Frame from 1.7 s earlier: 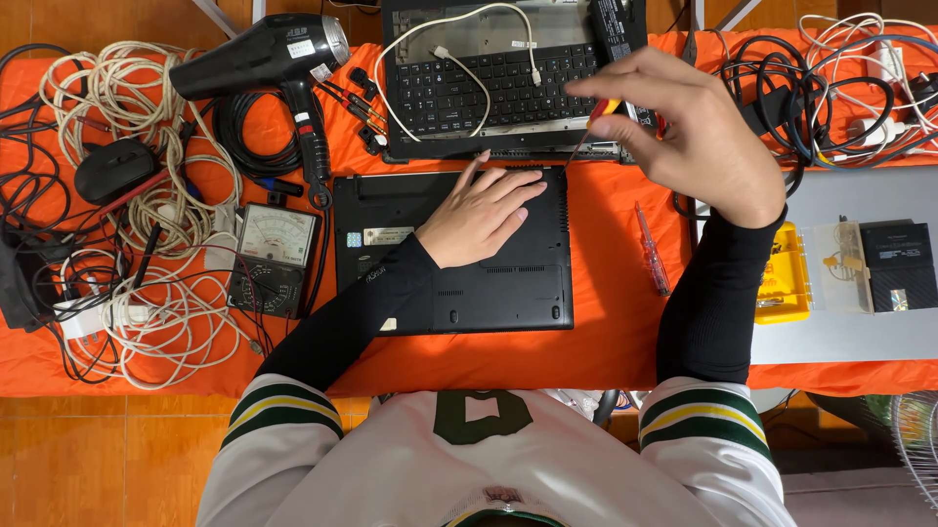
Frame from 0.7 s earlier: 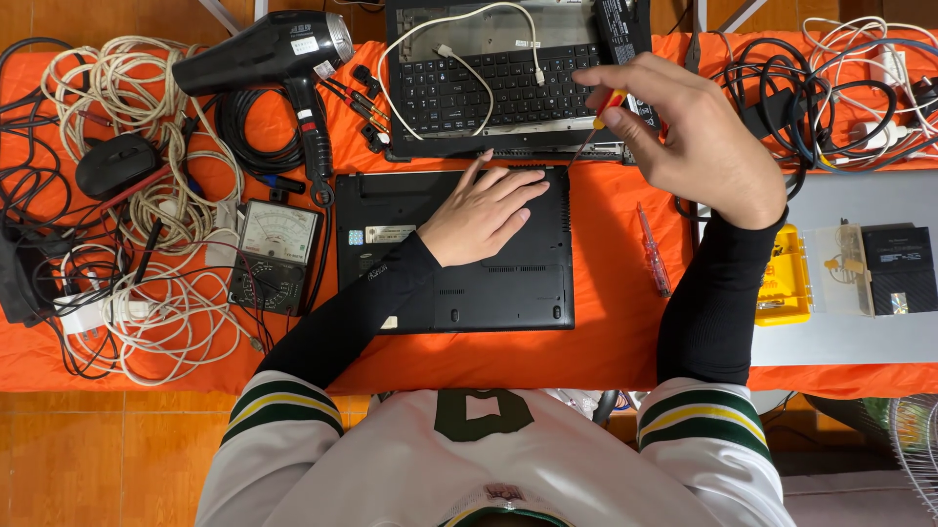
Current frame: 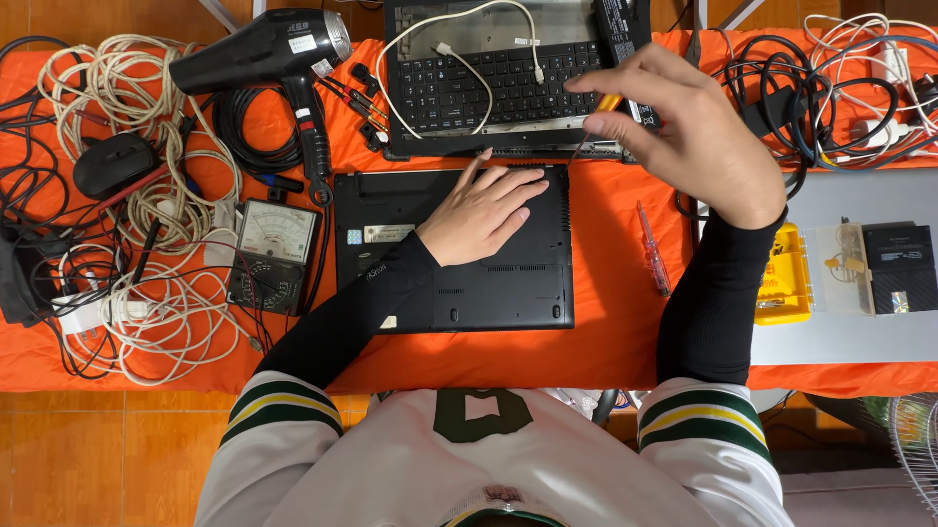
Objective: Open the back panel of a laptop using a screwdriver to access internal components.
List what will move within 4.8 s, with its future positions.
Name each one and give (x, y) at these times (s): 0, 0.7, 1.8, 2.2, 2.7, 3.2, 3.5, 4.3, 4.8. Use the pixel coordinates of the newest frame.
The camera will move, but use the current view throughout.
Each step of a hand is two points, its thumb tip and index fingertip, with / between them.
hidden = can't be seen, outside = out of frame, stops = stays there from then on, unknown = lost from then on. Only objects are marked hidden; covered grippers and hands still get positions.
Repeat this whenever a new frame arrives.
right hand: (591, 126)/(578, 84) (599, 116)/(588, 72) (592, 119)/(583, 73) (601, 111)/(591, 68) (600, 113)/(586, 70) (590, 119)/(583, 78) stops

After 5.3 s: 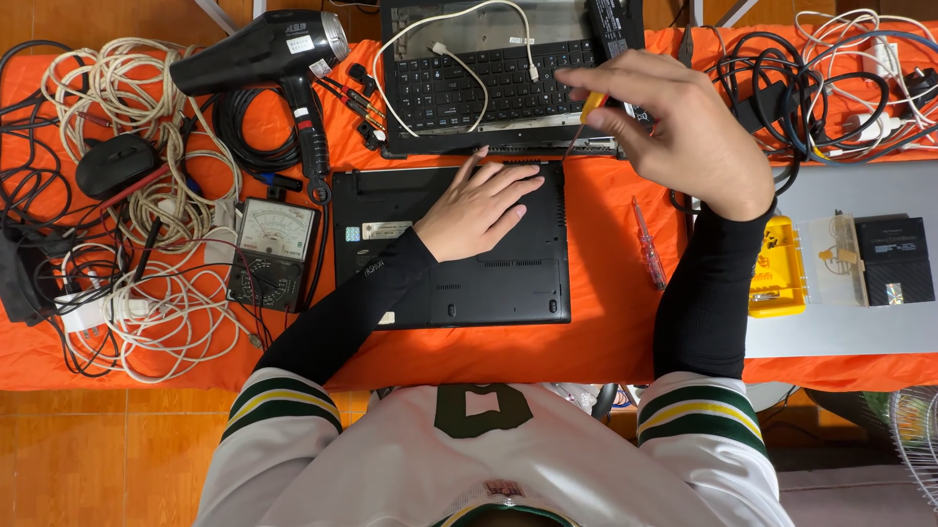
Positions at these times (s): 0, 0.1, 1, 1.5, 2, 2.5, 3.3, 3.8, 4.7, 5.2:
right hand: (584, 121)/(565, 82) (579, 126)/(564, 87) (593, 116)/(580, 73) (590, 121)/(577, 74) (586, 121)/(576, 82) (591, 121)/(582, 84) (599, 121)/(612, 99) (591, 114)/(580, 85) (574, 130)/(565, 92) (574, 131)/(564, 93)

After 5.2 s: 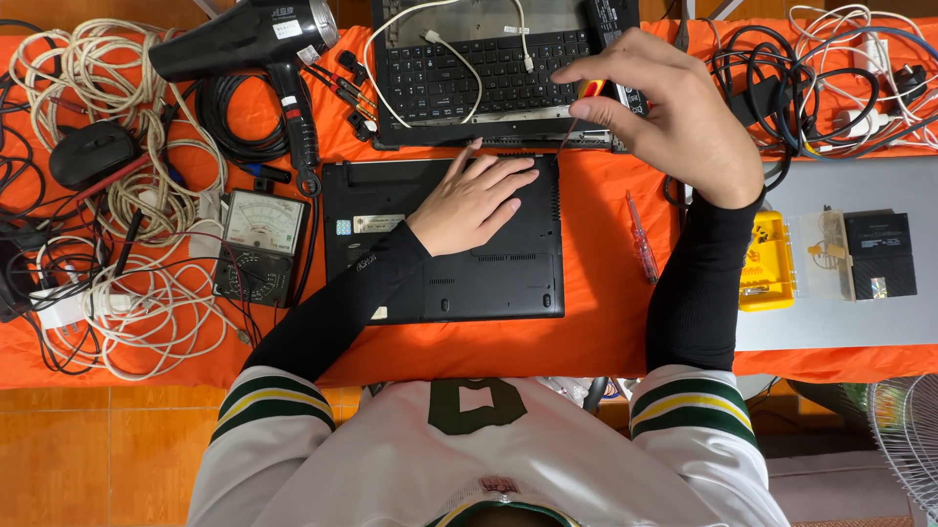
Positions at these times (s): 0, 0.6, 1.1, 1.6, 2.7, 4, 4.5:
right hand: (574, 114)/(565, 73) (587, 105)/(575, 63) (581, 108)/(570, 71) (576, 111)/(568, 70) (593, 97)/(605, 86) unknown

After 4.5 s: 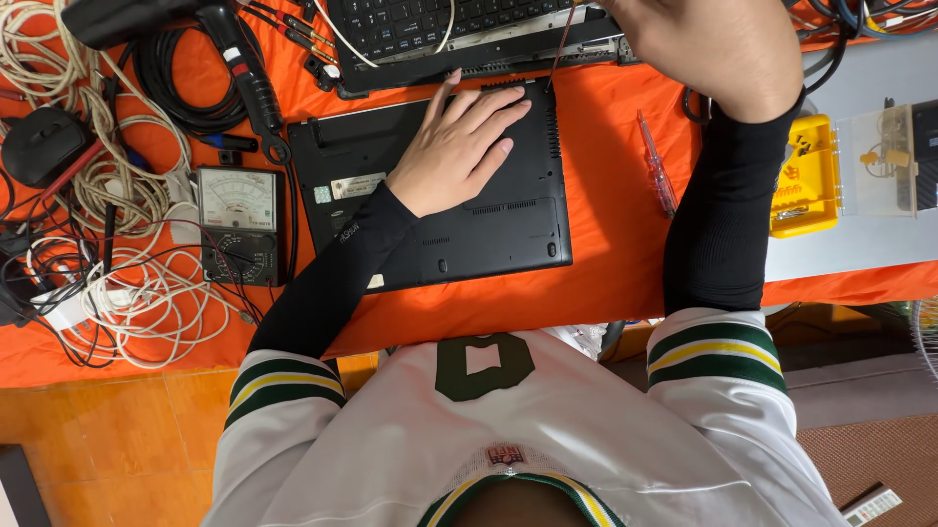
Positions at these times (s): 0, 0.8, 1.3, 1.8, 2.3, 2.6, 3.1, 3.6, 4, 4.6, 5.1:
yellow and red handled screwdriver: hidden (626, 4) (629, 39) (611, 91) (710, 87) (762, 66) (692, 50) (683, 53) (655, 46) (610, 49) (624, 36)

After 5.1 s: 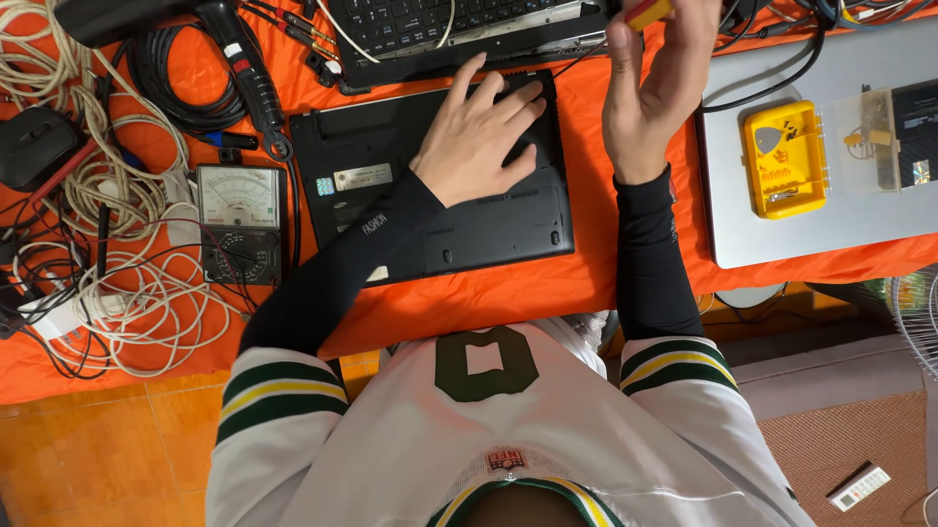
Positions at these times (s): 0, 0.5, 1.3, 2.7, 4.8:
yellow and red handled screwdriver: (623, 26) (624, 33) (620, 33) (610, 45) hidden
left hand: (531, 147)/(534, 101) (526, 140)/(530, 114) (522, 140)/(531, 114) (519, 141)/(527, 117) (541, 141)/(552, 119)
right hand: (609, 28)/outside (619, 36)/outside (620, 34)/outside (606, 50)/outside outside

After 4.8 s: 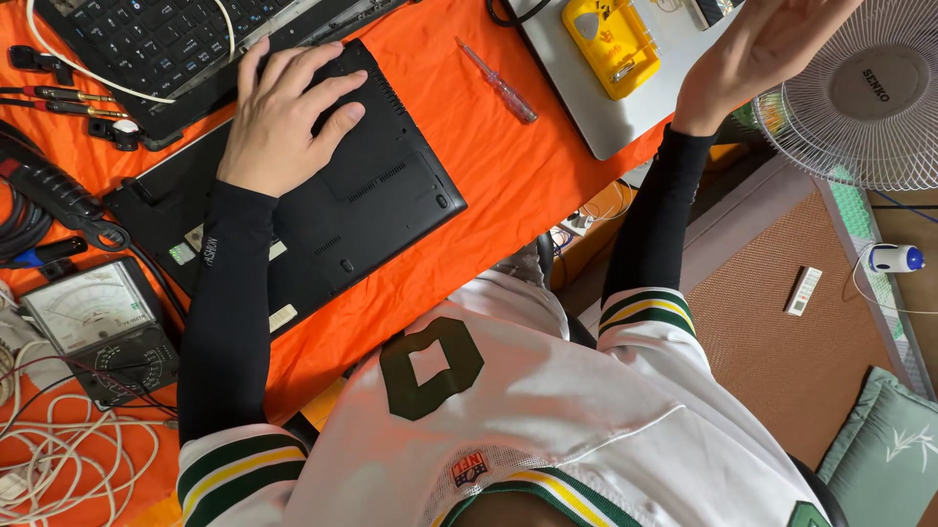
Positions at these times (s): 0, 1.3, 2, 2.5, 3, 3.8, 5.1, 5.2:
yellow and red handled screwdriver: hidden outside outside (341, 2) outside (216, 112) (182, 158) (186, 134)
left hand: (354, 110)/(357, 83) (354, 116)/(323, 53) (325, 155)/(272, 83) (305, 151)/(248, 81) (194, 127)/(209, 118) (262, 144)/(253, 144) (284, 153)/(261, 149) (281, 153)/(268, 151)
right hand: outside outside outside outside outside (229, 91)/(203, 45) (195, 174)/(168, 165) (199, 140)/(162, 144)

